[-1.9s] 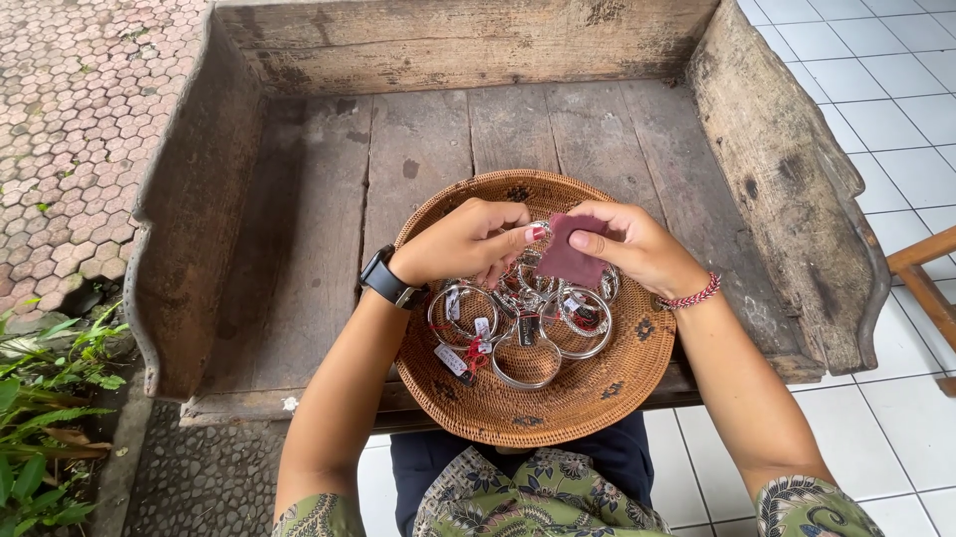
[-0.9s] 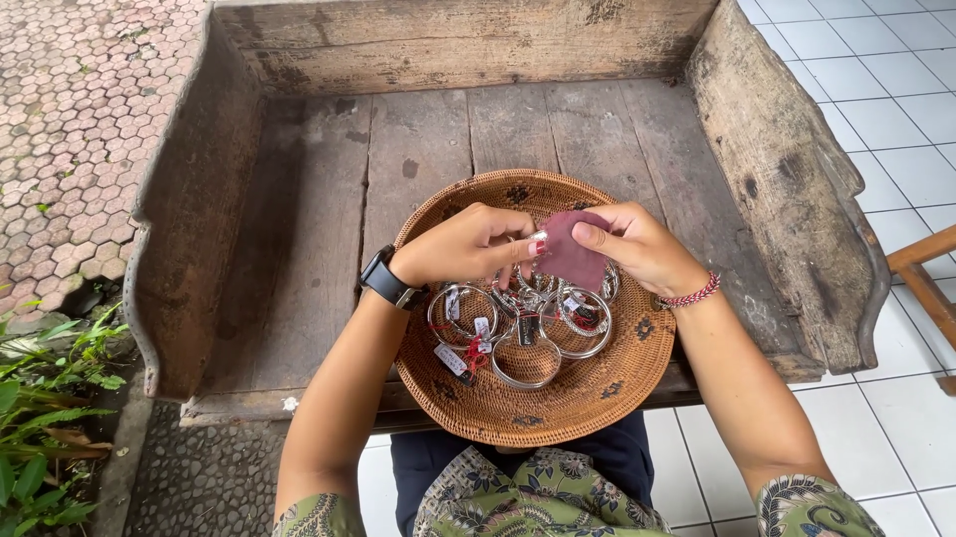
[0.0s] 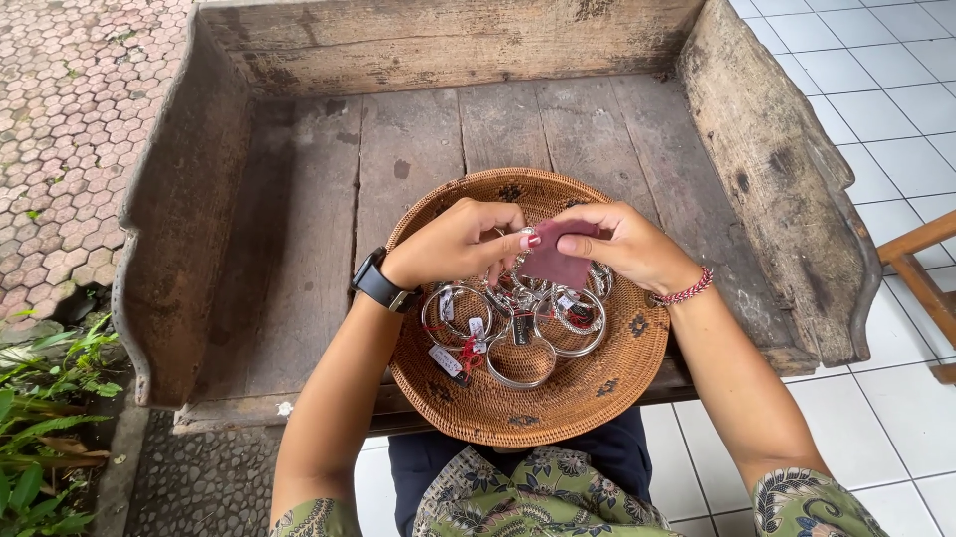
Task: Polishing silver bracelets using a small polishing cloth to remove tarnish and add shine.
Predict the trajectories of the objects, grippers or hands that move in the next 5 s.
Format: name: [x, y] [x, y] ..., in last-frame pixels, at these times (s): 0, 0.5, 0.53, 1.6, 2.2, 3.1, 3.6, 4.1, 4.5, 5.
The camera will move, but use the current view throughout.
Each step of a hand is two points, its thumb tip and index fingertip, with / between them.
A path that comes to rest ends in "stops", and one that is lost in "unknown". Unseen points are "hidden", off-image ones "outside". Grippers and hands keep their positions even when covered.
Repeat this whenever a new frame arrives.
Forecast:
maroon polishing cloth: [559, 255] [560, 251] [560, 251] [548, 271] [559, 260] [558, 266] [552, 259] [545, 270] stops
wide engraved silver bracelet: [527, 243] [532, 235] [532, 236] [531, 248] [531, 250] [534, 255] [518, 257] stops
left hand: [529, 243]/[519, 256] [527, 241]/[520, 254] [527, 240]/[520, 253] [530, 252]/[521, 263] [534, 241]/[529, 255] [527, 255]/[523, 246] [513, 259]/[514, 254] [513, 267]/[510, 262] [510, 260]/[511, 256] [517, 260]/[512, 255]
right hand: [555, 239]/[537, 225] [562, 227]/[542, 232] [563, 225]/[542, 230] [542, 258]/[538, 252] [546, 238]/[550, 258] [542, 257]/[538, 274] [547, 254]/[557, 267] [542, 260]/[554, 270] [538, 263]/[543, 269] [545, 247]/[546, 264]

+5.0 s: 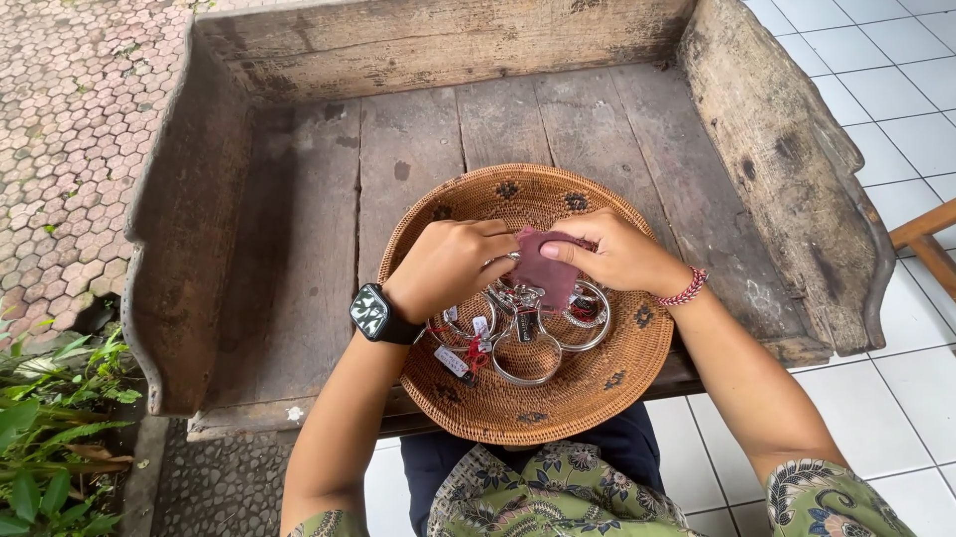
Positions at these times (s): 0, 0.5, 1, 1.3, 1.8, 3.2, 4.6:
maroon polishing cloth: [547, 268] [553, 249] [551, 253] [558, 255] [564, 254] [551, 253] [561, 257]
wide engraved silver bracelet: [514, 258] [517, 246] [518, 249] [526, 240] [532, 245] [521, 242] [527, 252]
right hand: [546, 247]/[548, 264] [550, 244]/[539, 222] [549, 251]/[535, 226] [566, 231]/[548, 218] [568, 228]/[553, 217] [549, 234]/[543, 240] [553, 238]/[543, 246]

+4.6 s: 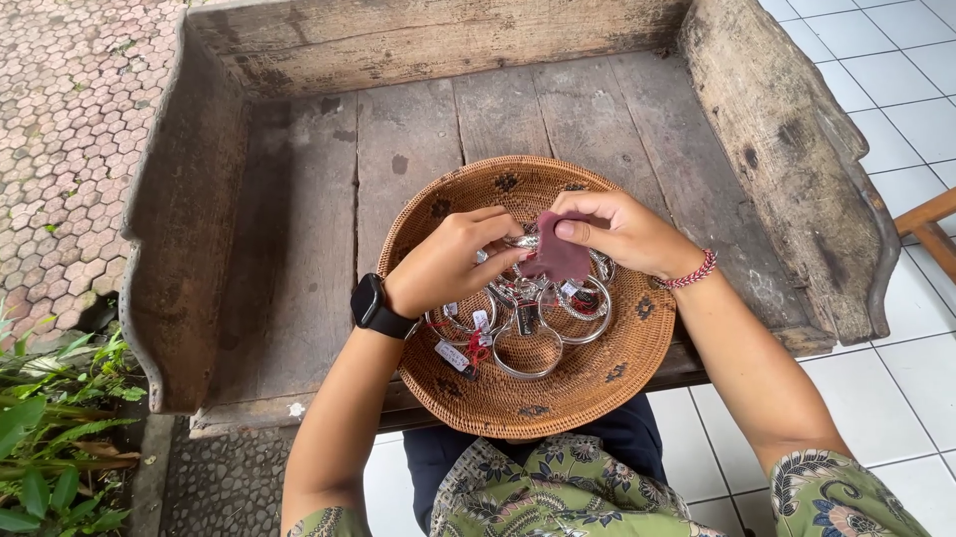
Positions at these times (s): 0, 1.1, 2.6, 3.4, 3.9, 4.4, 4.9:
maroon polishing cloth: [562, 248] [554, 265] [556, 261] [548, 265] [557, 253] [556, 257] [553, 270]
right hand: [553, 228]/[543, 237] [552, 241]/[544, 238] [550, 238]/[549, 247] [549, 244]/[545, 248] [556, 226]/[541, 235] [548, 238]/[555, 254] [545, 257]/[543, 263]

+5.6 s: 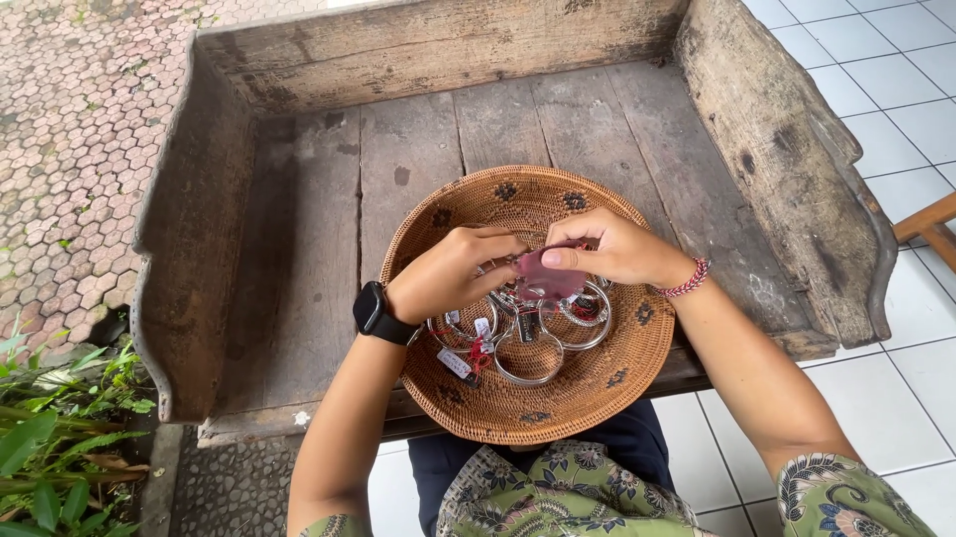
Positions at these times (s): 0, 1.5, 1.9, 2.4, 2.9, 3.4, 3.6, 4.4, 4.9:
right hand: [550, 256]/[533, 257] [540, 266]/[550, 272] [548, 265]/[543, 262] [547, 247]/[550, 262] [546, 247]/[556, 264] stops

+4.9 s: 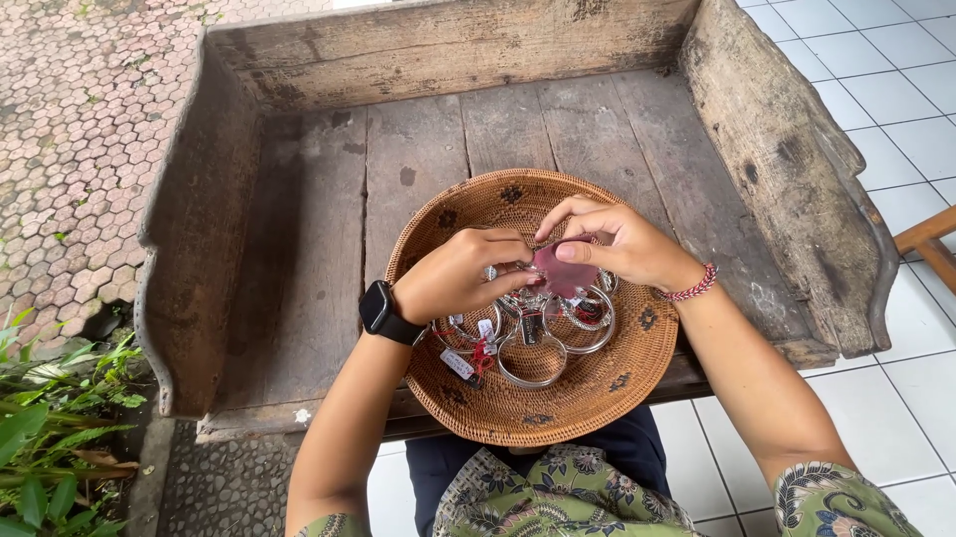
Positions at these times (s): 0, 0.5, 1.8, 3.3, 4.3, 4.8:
maroon polishing cloth: [565, 268] [563, 272] [563, 274] [571, 276] [559, 288] [570, 282]

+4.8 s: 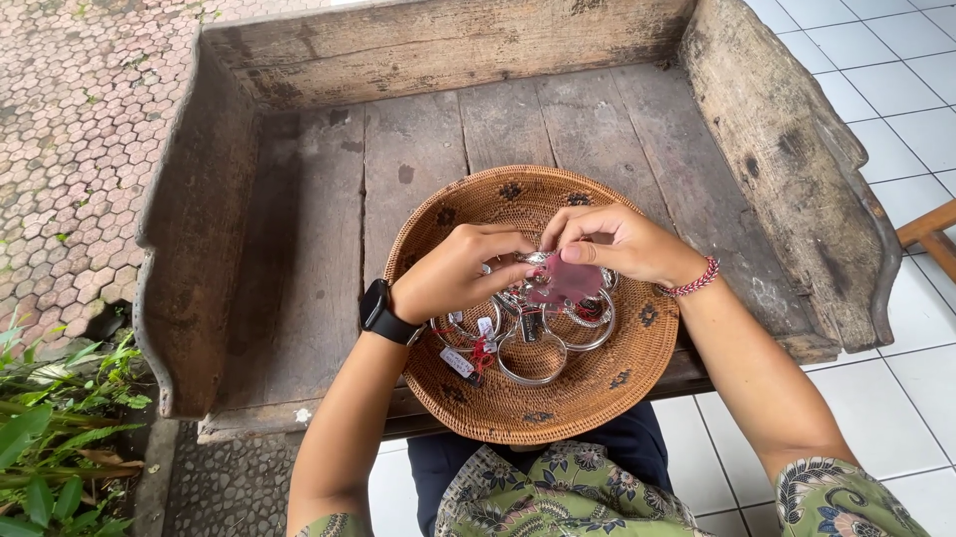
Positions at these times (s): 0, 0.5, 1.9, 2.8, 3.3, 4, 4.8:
right hand: [556, 251]/[563, 267] [557, 249]/[567, 268] [556, 257]/[564, 264] [558, 260]/[566, 270] [561, 258]/[567, 263] [557, 270]/[567, 273] [551, 275]/[574, 280]

